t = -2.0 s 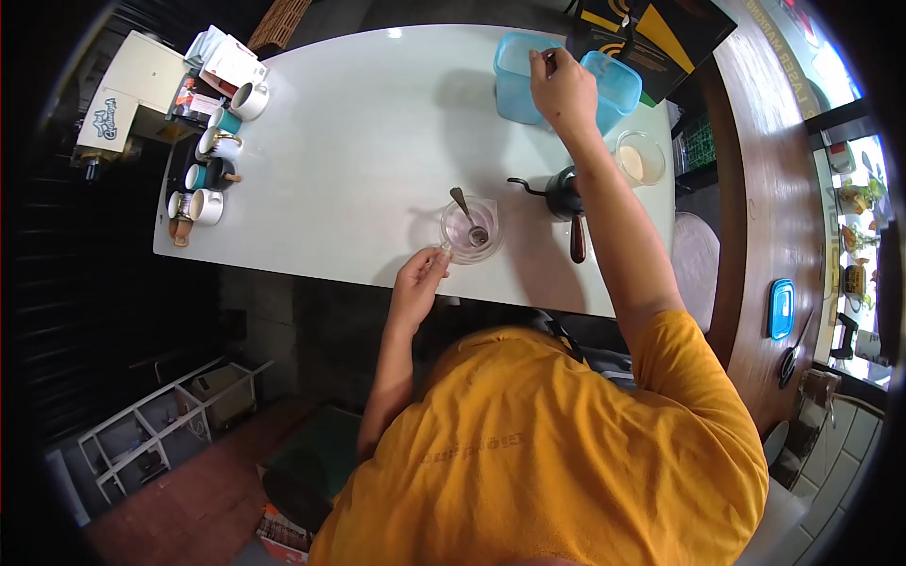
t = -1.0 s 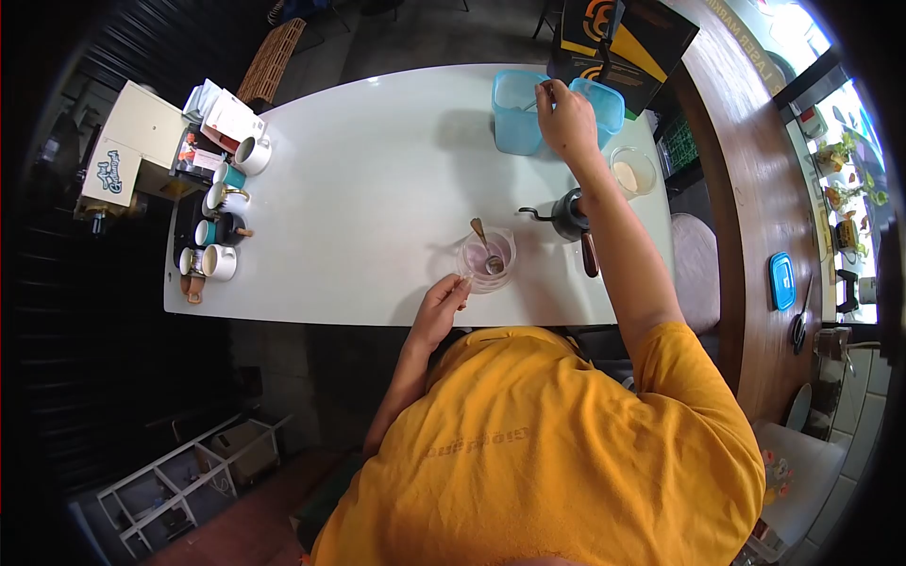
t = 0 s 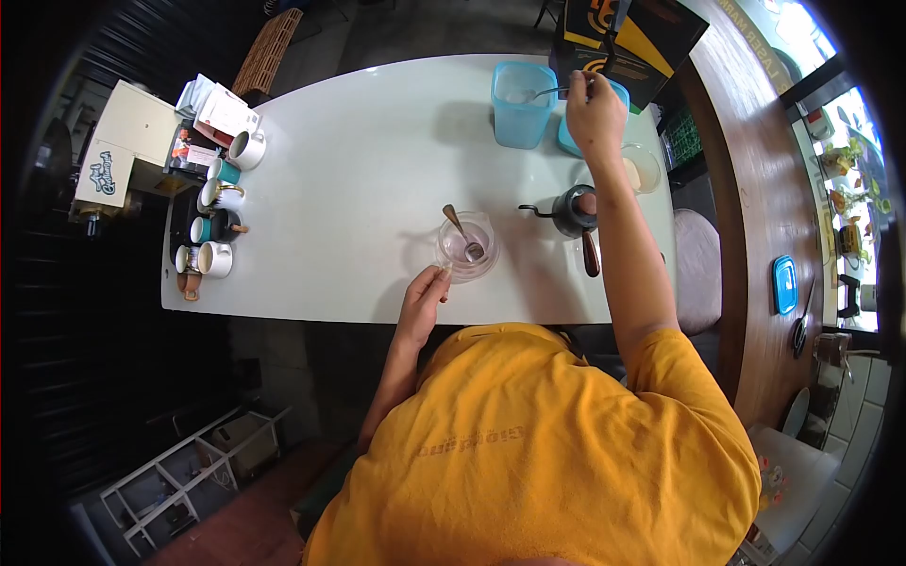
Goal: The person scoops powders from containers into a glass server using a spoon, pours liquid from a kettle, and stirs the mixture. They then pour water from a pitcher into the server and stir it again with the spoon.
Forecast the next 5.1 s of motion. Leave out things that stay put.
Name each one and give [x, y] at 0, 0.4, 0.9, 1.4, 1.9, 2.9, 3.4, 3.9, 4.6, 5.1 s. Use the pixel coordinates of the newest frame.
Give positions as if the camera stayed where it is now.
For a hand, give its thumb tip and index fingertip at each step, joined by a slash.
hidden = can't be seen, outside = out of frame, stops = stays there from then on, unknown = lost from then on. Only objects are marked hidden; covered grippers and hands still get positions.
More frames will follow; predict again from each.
clear glass server: [466, 245] [454, 232] [450, 239] [446, 236] [443, 222] [443, 232] [454, 243] [455, 239] [460, 231] [457, 227]
long metal spoon: [555, 89] [566, 83] [540, 89] [553, 91] [588, 84] [606, 101] [622, 107] [614, 105] [639, 108] [585, 133]
left hand: [446, 273]/[448, 289] [431, 261]/[436, 276] [429, 267]/[434, 282] [425, 267]/[430, 279] [423, 250]/[427, 268] [424, 264]/[426, 281] [434, 274]/[437, 290] [434, 271]/[439, 287] [438, 259]/[442, 275] unknown
right hand: [576, 74]/[577, 80] [595, 72]/[592, 77] [541, 76]/[547, 83] [574, 77]/[575, 83] [646, 79]/[630, 77] [689, 125]/[675, 114] [639, 90]/[640, 93] [626, 88]/[629, 93] [687, 107]/[677, 107] [665, 129]/[646, 127]

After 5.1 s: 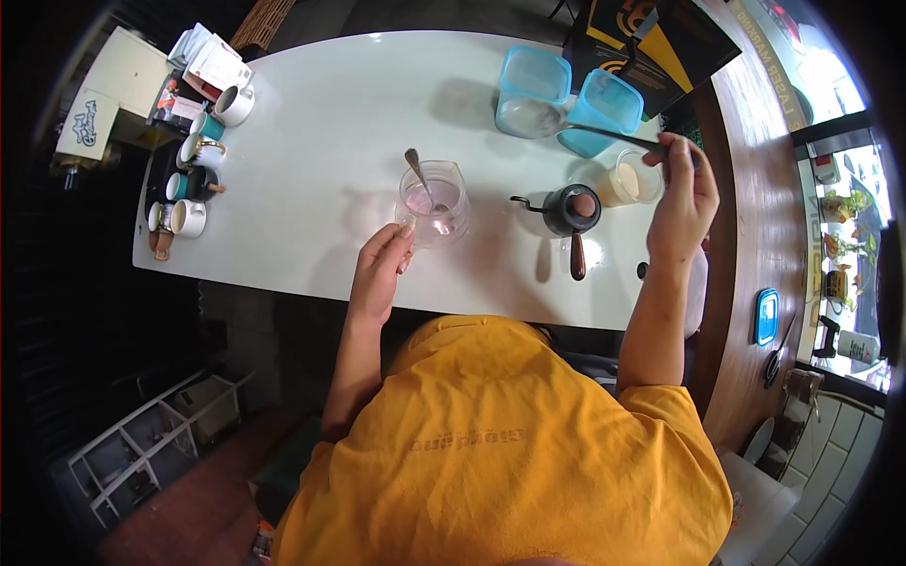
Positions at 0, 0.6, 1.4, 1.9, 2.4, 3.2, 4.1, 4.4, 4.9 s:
clear glass server: [440, 209] [436, 203] [445, 212] [446, 212] [446, 213] [437, 213] [441, 228] [447, 233] [461, 232]
long metal spoon: [595, 130] [559, 145] [627, 105] [625, 111] [651, 110] [529, 166] [646, 122] [627, 124] [620, 125]
right hand: [681, 142]/[660, 136] [648, 164]/[631, 152] [644, 91]/[646, 94] [645, 97]/[644, 101] [703, 120]/[693, 118] [623, 161]/[600, 157] [692, 127]/[685, 127] [653, 115]/[653, 123] [630, 125]/[644, 122]

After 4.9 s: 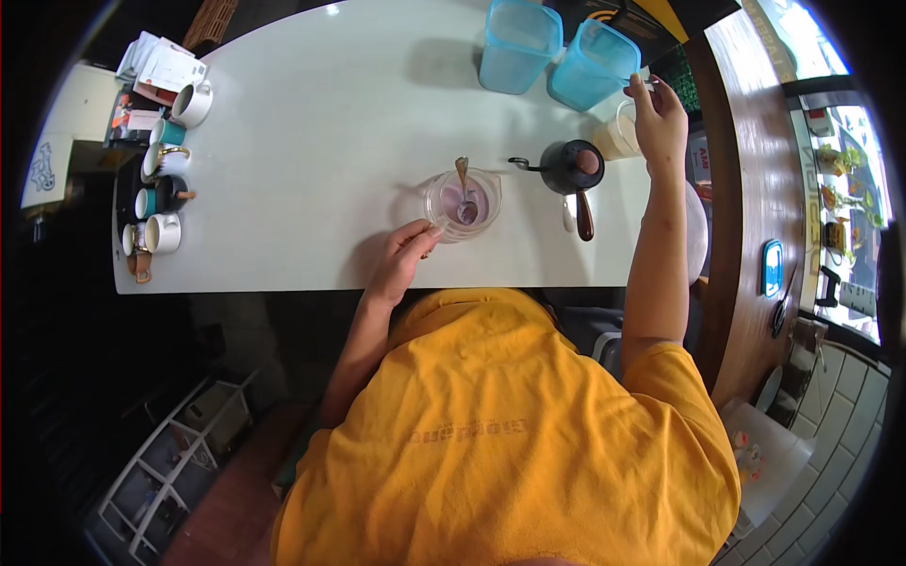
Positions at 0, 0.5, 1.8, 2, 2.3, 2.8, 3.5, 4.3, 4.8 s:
clear glass server: [462, 204] [478, 196] stops
black gooseneck kettle: [572, 166] [572, 166] [575, 168] [576, 170] [581, 165] [570, 147] [564, 139] stops
left hand: [434, 232]/[429, 249] [449, 223]/[448, 239] [445, 223]/[445, 239] unknown
right hand: [634, 79]/[646, 76] [602, 190]/[596, 206] [588, 181]/[576, 207] [588, 184]/[578, 212] [598, 181]/[586, 213] [588, 165]/[582, 199] [580, 161]/[579, 189] [581, 159]/[585, 183] [580, 156]/[584, 181]

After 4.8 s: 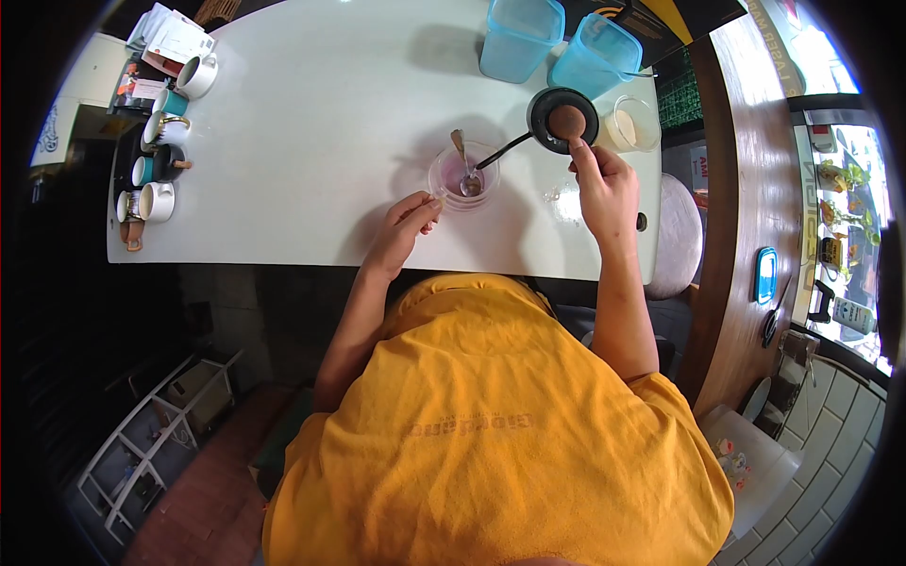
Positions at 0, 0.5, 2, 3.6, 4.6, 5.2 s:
black gooseneck kettle: [562, 120] [564, 120] [563, 96] [571, 126] [566, 113] [557, 88]
right hand: [575, 141]/[578, 168] [577, 142]/[579, 168] [576, 118]/[578, 146] [584, 149]/[583, 174] [578, 137]/[579, 164] [572, 108]/[573, 139]

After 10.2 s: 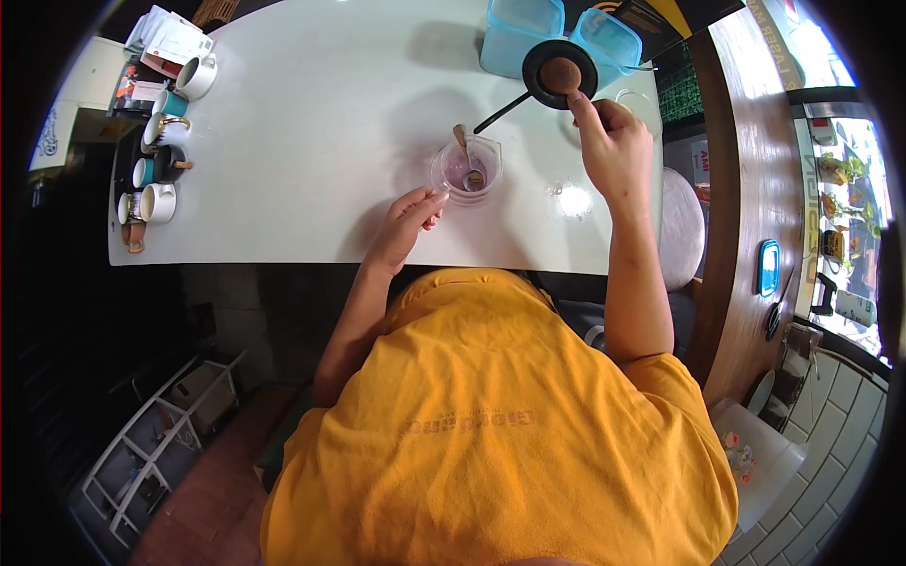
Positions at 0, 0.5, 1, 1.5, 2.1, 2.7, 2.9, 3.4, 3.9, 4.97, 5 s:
black gooseneck kettle: [559, 74] [552, 74] [560, 96] [562, 118] [564, 96] [567, 80] [568, 89] [595, 153] [596, 165] stops
right hand: [573, 96]/[586, 124] [567, 96]/[581, 123] [574, 119]/[587, 148] [575, 141]/[587, 167] [577, 119]/[590, 145] [580, 103]/[594, 127] [581, 111]/[590, 139] [611, 166]/[596, 193] [611, 180]/[596, 203] [639, 164]/[655, 162] [626, 156]/[642, 151]

